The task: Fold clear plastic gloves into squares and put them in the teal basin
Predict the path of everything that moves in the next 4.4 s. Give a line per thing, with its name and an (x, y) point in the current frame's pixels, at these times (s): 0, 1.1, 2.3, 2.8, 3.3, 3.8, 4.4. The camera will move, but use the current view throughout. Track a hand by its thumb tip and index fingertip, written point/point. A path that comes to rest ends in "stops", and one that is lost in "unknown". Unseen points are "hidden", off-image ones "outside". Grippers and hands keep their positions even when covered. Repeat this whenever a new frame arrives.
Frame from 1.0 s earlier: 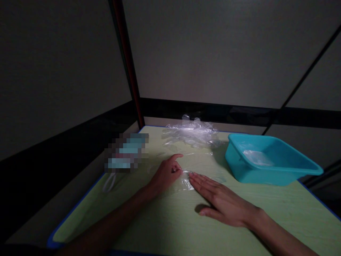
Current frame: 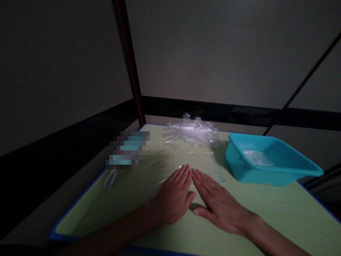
clear plastic glove: (191, 175) (182, 172) (186, 170) (185, 175) stops
left hand: (193, 195)/(194, 173) (171, 146)/(173, 143) (167, 147)/(169, 148) (170, 158)/(171, 160) (179, 160)/(183, 154) (186, 172)/(184, 158) (170, 157)/(170, 146)
right hand: (195, 213)/(191, 177) (185, 191)/(180, 170) (179, 205)/(175, 181) (188, 184)/(184, 172) (185, 173)/(184, 157) (188, 173)/(186, 156) (207, 176)/(198, 167)

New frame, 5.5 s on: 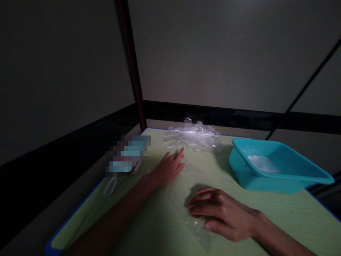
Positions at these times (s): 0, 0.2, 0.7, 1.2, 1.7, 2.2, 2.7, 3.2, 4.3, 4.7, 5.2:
clear plastic glove: (191, 192) (186, 194) (189, 197) (190, 198) (190, 198) (188, 198) (189, 196) (189, 198) (185, 200) (185, 197) (185, 190)
left hand: (184, 165)/(186, 150) (189, 168)/(193, 153) (177, 161)/(179, 144) (177, 165)/(178, 149) (187, 176)/(187, 162) (174, 149)/(189, 155) (176, 154)/(193, 164) (171, 150)/(191, 161) (185, 171)/(196, 179) (189, 177)/(198, 181) (190, 184)/(198, 181)
right hand: (204, 232)/(188, 220) (198, 255)/(180, 227) (200, 197)/(191, 182) (203, 181)/(198, 165) (196, 202)/(193, 172) (209, 163)/(197, 161) (204, 163)/(196, 167) (201, 170)/(201, 175) (221, 236)/(218, 247) (220, 229)/(217, 233) (214, 202)/(214, 203)

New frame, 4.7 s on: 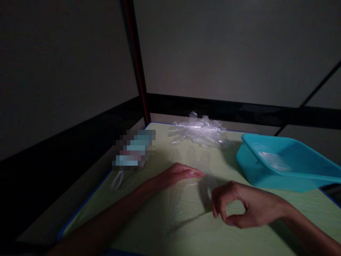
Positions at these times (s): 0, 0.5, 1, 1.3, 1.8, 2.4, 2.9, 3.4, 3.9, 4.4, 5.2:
clear plastic glove: (193, 192) (192, 185) (194, 178) (196, 176) (195, 172) (193, 165) (192, 162) (190, 164) (191, 164) (192, 164) (192, 168)
right hand: (230, 225)/(227, 229) (224, 198)/(224, 199) (220, 175)/(223, 178) (218, 165)/(219, 169) (215, 155)/(214, 159) (210, 164)/(210, 155) (207, 169)/(209, 157) (209, 168)/(211, 157) (214, 168)/(216, 159) (213, 169)/(216, 159) (216, 178)/(214, 164)

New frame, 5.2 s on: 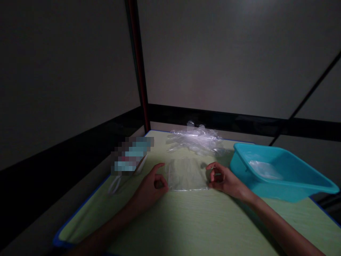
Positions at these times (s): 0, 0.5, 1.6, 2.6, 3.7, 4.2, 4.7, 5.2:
left hand: (167, 188)/(166, 166) (180, 207)/(184, 177) (182, 186)/(185, 167) (175, 181)/(175, 160) (184, 214)/(194, 181) (184, 214)/(194, 183) (184, 212)/(194, 183) (180, 180)/(189, 176)
right hand: (210, 186)/(208, 172) (193, 208)/(188, 176) (195, 182)/(193, 166) (201, 183)/(198, 164) (211, 196)/(214, 201) (213, 196)/(211, 197) (208, 191)/(200, 190) (212, 177)/(208, 181)

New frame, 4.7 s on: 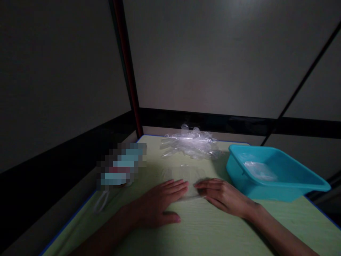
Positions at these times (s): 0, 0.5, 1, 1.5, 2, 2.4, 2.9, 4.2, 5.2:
clear plastic glove: (188, 183) (189, 182) (194, 188) (190, 192) (190, 195) (188, 195) (188, 189) (188, 200) (193, 188)
left hand: (181, 225)/(191, 191) (176, 189)/(185, 183) (174, 174)/(172, 184) (177, 176)/(171, 182) (168, 168)/(169, 163) (175, 174)/(174, 159) (178, 165)/(180, 154) (171, 163)/(174, 159) (192, 204)/(191, 175)
right hand: (206, 198)/(198, 198) (210, 183)/(206, 187) (221, 176)/(218, 180) (204, 175)/(207, 181) (210, 174)/(204, 169) (209, 181)/(201, 179) (209, 189)/(203, 185) (213, 224)/(198, 176) (205, 212)/(196, 171)

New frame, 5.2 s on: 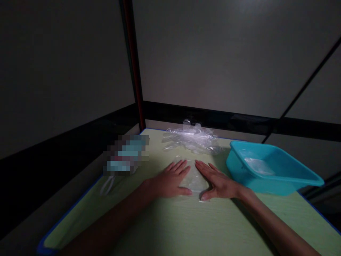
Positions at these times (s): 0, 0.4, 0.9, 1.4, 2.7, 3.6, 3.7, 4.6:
left hand: (191, 194)/(191, 168) (165, 197)/(174, 161) (201, 184)/(201, 165) (198, 183)/(196, 165) (183, 178)/(180, 159) (189, 177)/(190, 162) (187, 177)/(187, 162) (182, 183)/(189, 177)

